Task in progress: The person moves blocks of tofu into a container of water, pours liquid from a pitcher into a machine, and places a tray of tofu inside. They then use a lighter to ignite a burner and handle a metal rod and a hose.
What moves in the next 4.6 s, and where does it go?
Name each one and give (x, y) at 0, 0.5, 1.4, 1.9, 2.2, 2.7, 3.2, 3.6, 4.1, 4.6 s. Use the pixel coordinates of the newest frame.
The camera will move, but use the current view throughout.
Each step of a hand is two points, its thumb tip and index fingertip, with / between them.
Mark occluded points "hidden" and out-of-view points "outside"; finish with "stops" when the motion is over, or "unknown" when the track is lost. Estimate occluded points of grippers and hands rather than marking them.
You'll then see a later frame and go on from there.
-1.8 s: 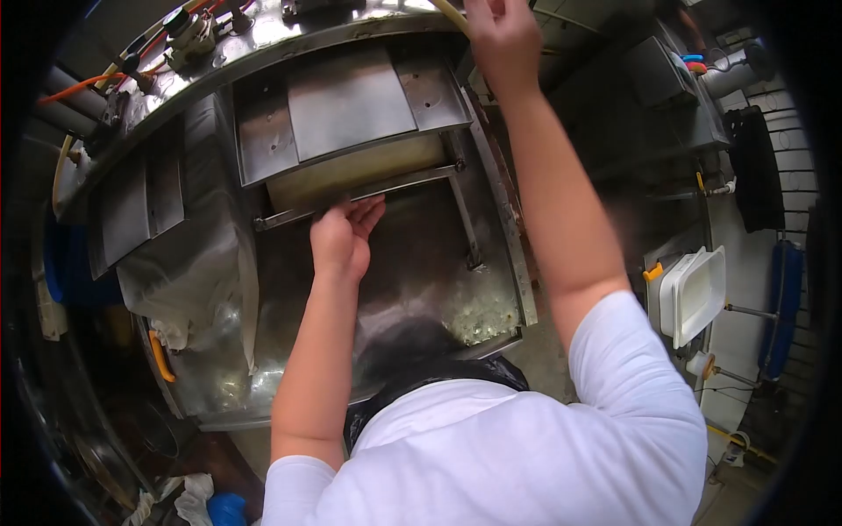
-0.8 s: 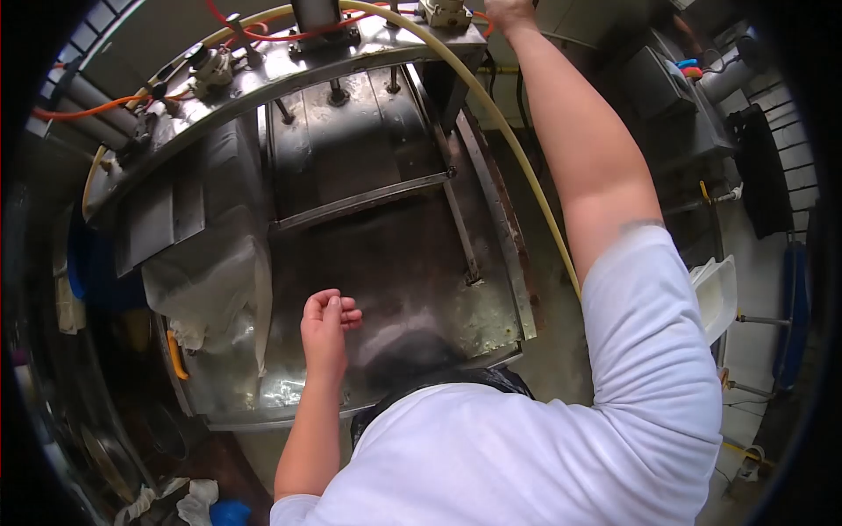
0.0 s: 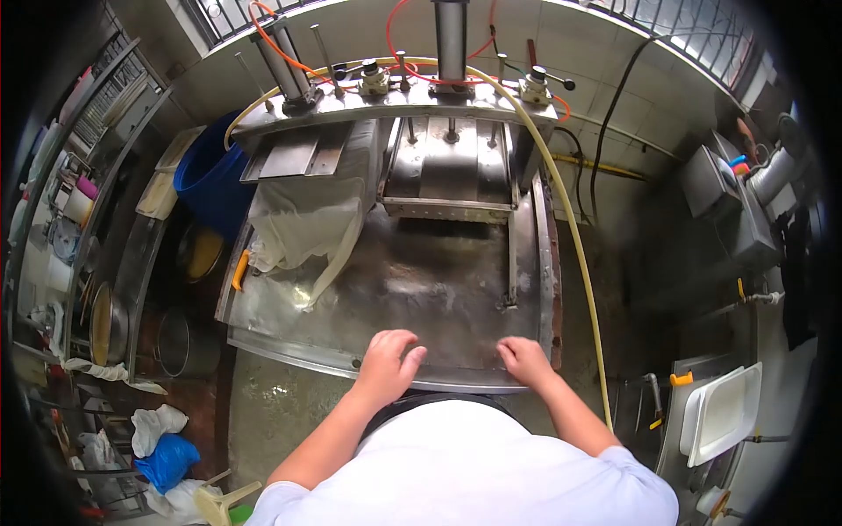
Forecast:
left hand: (418, 349)/(412, 337) (398, 420)/(395, 413) outside (207, 469)/(204, 462) (182, 450)/(181, 450) (160, 376)/(162, 370) (148, 334)/(152, 331) (125, 305)/(128, 302) (117, 304)/(118, 305) (120, 314)/(121, 316)
right hand: (500, 345)/(501, 342) (467, 394)/(466, 387) (305, 471)/(303, 458) (237, 437)/(240, 431) (210, 386)/(215, 380) (202, 361)/(209, 356) (177, 336)/(183, 335) (132, 267)/(132, 259) (82, 187)/(85, 169) (79, 188)/(79, 179)

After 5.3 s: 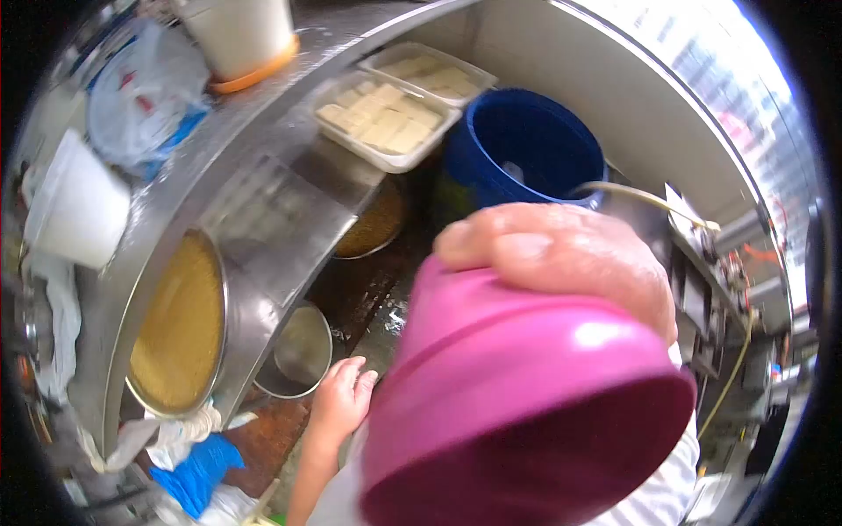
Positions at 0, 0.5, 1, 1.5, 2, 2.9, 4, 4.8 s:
pink plastic cup: (520, 401) (436, 436) (486, 331) (489, 299) (484, 251) hidden outside outside
left hand: (370, 370)/(360, 357) (363, 366)/(354, 353) (374, 342)/(364, 328) (459, 173)/(443, 154) (452, 191)/(436, 172) (381, 341)/(370, 326) (333, 393)/(322, 385) (409, 379)/(404, 363)
right hand: (479, 365)/(464, 261) (459, 468)/(466, 418) (441, 500)/(469, 468) (439, 509)/(492, 461) outside/(588, 438) (608, 422)/(714, 37) (317, 20)/(322, 4) (512, 414)/(514, 410)

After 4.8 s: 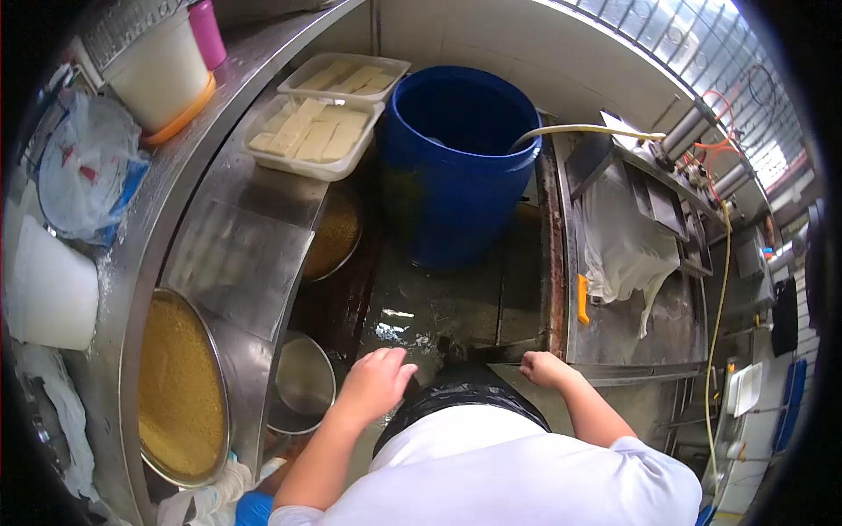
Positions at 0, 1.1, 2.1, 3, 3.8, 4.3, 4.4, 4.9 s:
left hand: (411, 365)/(401, 352) (505, 523)/(494, 522) (489, 522)/(489, 512) (483, 517)/(476, 519) (463, 518)/(456, 521) outside (438, 516)/(432, 525) (538, 509)/(531, 504)
right hand: (525, 371)/(526, 367) (600, 477)/(591, 475) (591, 481)/(587, 482) (590, 496)/(583, 497) (591, 518)/(582, 520) (567, 489)/(560, 486) (560, 491)/(554, 488) (577, 520)/(569, 509)

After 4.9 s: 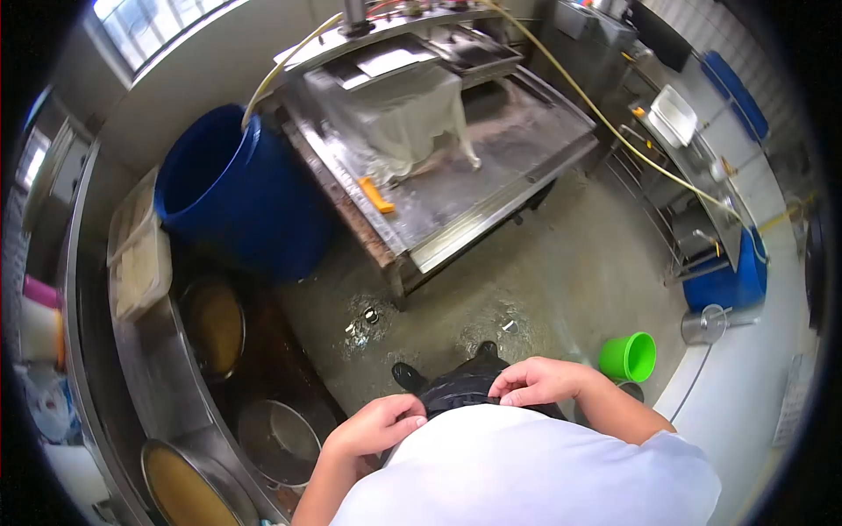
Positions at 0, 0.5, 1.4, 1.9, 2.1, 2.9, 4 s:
white cheesecloth: (410, 121) (410, 121) (410, 121) (423, 125) (375, 111) (436, 90) (436, 90)
long yellow hose: (616, 135) (616, 135) (616, 135) (616, 135) (616, 135) (616, 135) (667, 116)
left hand: (424, 420)/(421, 418) (531, 377)/(526, 375) (595, 243)/(588, 246) (477, 152)/(477, 149) (413, 139)/(409, 137) (643, 146)/(640, 139) (652, 102)/(649, 94)
right hand: (503, 402)/(492, 393) (590, 354)/(588, 353) (622, 260)/(618, 264) (620, 216)/(617, 221) (622, 207)/(619, 212) (687, 210)/(684, 213) (681, 145)/(673, 144)

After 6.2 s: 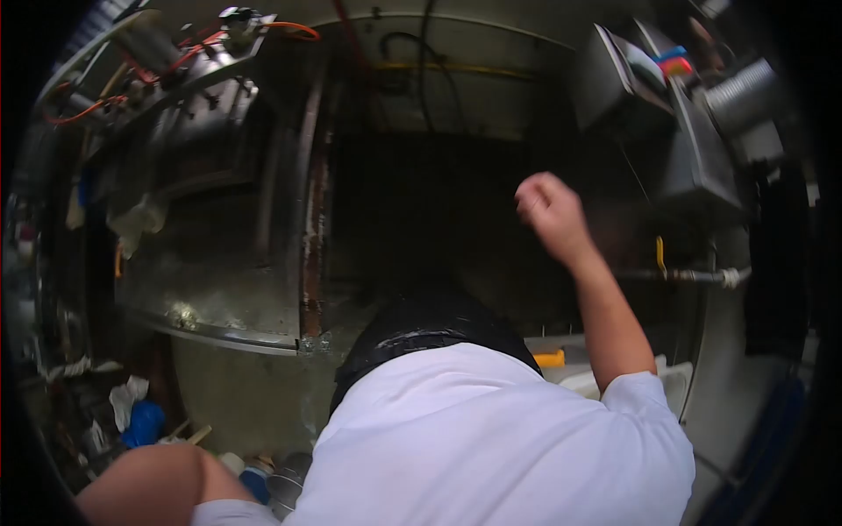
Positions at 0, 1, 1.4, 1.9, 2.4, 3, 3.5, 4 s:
long yellow hose: hidden (244, 169) (231, 114) stops
blue utility lighter: (670, 55) (670, 55) (670, 55) (670, 55) (670, 55) outside (432, 26) (423, 26)
right hand: (508, 201)/(507, 202) (418, 138)/(421, 136) (408, 56)/(405, 44) unknown

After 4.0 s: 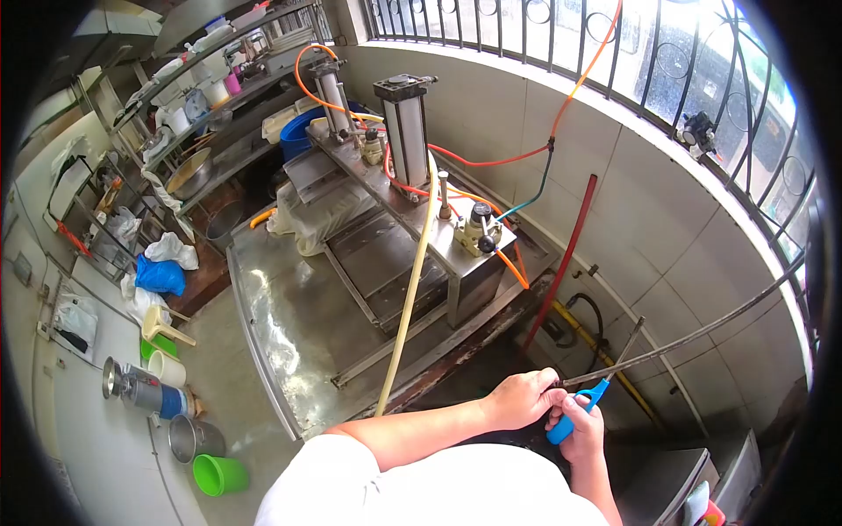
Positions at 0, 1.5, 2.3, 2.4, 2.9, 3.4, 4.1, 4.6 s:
long metal gas torch rod: (691, 337) (615, 345) (624, 349) (626, 350) (630, 354) (627, 356) (613, 346) (593, 368)
blue utility lighter: (580, 408) (705, 368) (718, 389) (717, 392) (722, 401) (724, 390) (733, 412) (734, 501)
left hand: (561, 390)/(553, 383) (485, 394)/(465, 395) (484, 398)/(466, 398) (484, 398)/(466, 399) (487, 400)/(468, 400) (487, 399)/(470, 399) (483, 399)/(466, 396) (478, 403)/(476, 395)
right hand: (568, 397)/(563, 398) (694, 373)/(701, 371) (704, 394)/(713, 397) (705, 398)/(713, 400) (708, 407)/(719, 407) (711, 397)/(720, 399) (724, 431)/(738, 422) unknown

